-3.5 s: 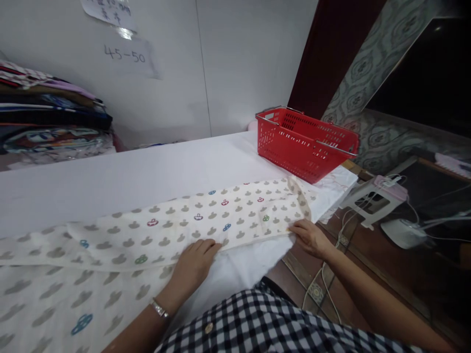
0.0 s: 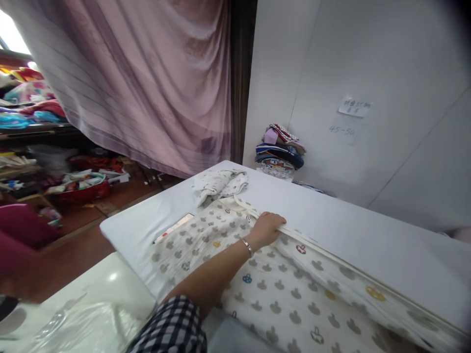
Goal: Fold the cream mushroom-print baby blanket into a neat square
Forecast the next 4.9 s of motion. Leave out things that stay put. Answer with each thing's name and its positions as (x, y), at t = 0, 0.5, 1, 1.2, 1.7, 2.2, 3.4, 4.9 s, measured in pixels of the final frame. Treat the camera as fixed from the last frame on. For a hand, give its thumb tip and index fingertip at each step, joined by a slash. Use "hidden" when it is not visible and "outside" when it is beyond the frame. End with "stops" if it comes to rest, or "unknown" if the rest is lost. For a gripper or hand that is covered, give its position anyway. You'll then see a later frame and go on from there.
cream mushroom-print baby blanket: (302, 289) (305, 298) (307, 318) (306, 330) (290, 322) (283, 317) (291, 318) (287, 312)
left hand: (280, 230)/(287, 225) (246, 226)/(253, 220) (256, 255)/(258, 250) (261, 270)/(265, 269) (236, 251)/(239, 250) (235, 233)/(244, 233) (235, 263)/(247, 257) (248, 264)/(249, 259)

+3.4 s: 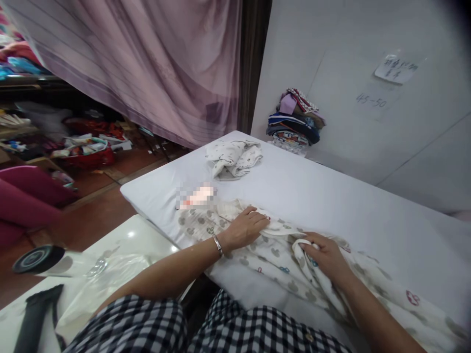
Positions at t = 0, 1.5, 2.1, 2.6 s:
left hand: (258, 229)/(269, 224) (274, 230)/(275, 226) (272, 233)/(273, 230) (277, 230)/(277, 225)
right hand: (303, 244)/(300, 248) (291, 238)/(289, 241) (290, 240)/(287, 243) (291, 244)/(285, 245)

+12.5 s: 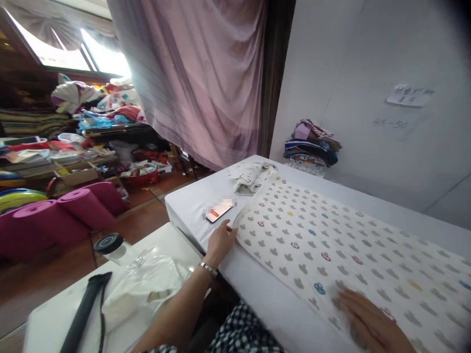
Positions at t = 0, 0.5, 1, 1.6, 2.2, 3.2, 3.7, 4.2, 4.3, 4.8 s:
cream mushroom-print baby blanket: (361, 260) (338, 250) (319, 229) (309, 217) (311, 218) (301, 223) (297, 223) (303, 230) (295, 221) (298, 222)
left hand: (235, 228)/(230, 221) (237, 226)/(239, 225) (232, 229)/(235, 219) (228, 233)/(233, 222) (227, 234)/(235, 224) (225, 235)/(234, 227) (224, 238)/(234, 229) unknown
right hand: (354, 324)/(340, 304) (247, 227)/(243, 223) (253, 211)/(249, 208) (245, 206)/(244, 208) (262, 196)/(259, 195) (273, 185)/(270, 182) (269, 179)/(269, 179) (267, 184)/(264, 181) (265, 187)/(262, 184) (259, 193)/(258, 195)

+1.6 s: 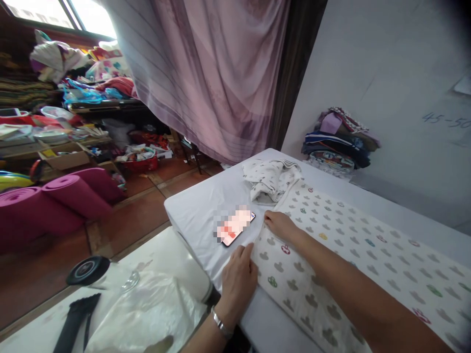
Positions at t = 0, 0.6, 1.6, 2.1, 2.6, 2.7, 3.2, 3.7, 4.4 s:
cream mushroom-print baby blanket: (372, 260) (370, 257) (350, 259) (342, 256) (342, 259) (341, 254) (348, 259) (358, 265) (441, 314)
right hand: (266, 221)/(265, 223) (287, 207)/(281, 204) (299, 193)/(294, 187) (294, 184)/(292, 184) (291, 190)/(286, 185) (289, 194)/(283, 190) (283, 203)/(280, 205) (281, 203)/(277, 203) (297, 293)/(290, 264)

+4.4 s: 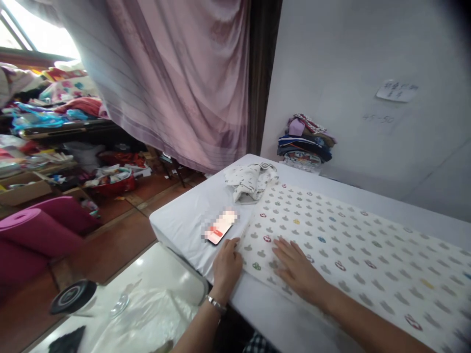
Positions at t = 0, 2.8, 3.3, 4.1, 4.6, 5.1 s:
cream mushroom-print baby blanket: (372, 255) (341, 241) (350, 242) (359, 241) (358, 240) (385, 246)
right hand: (278, 269)/(271, 248) outside unknown

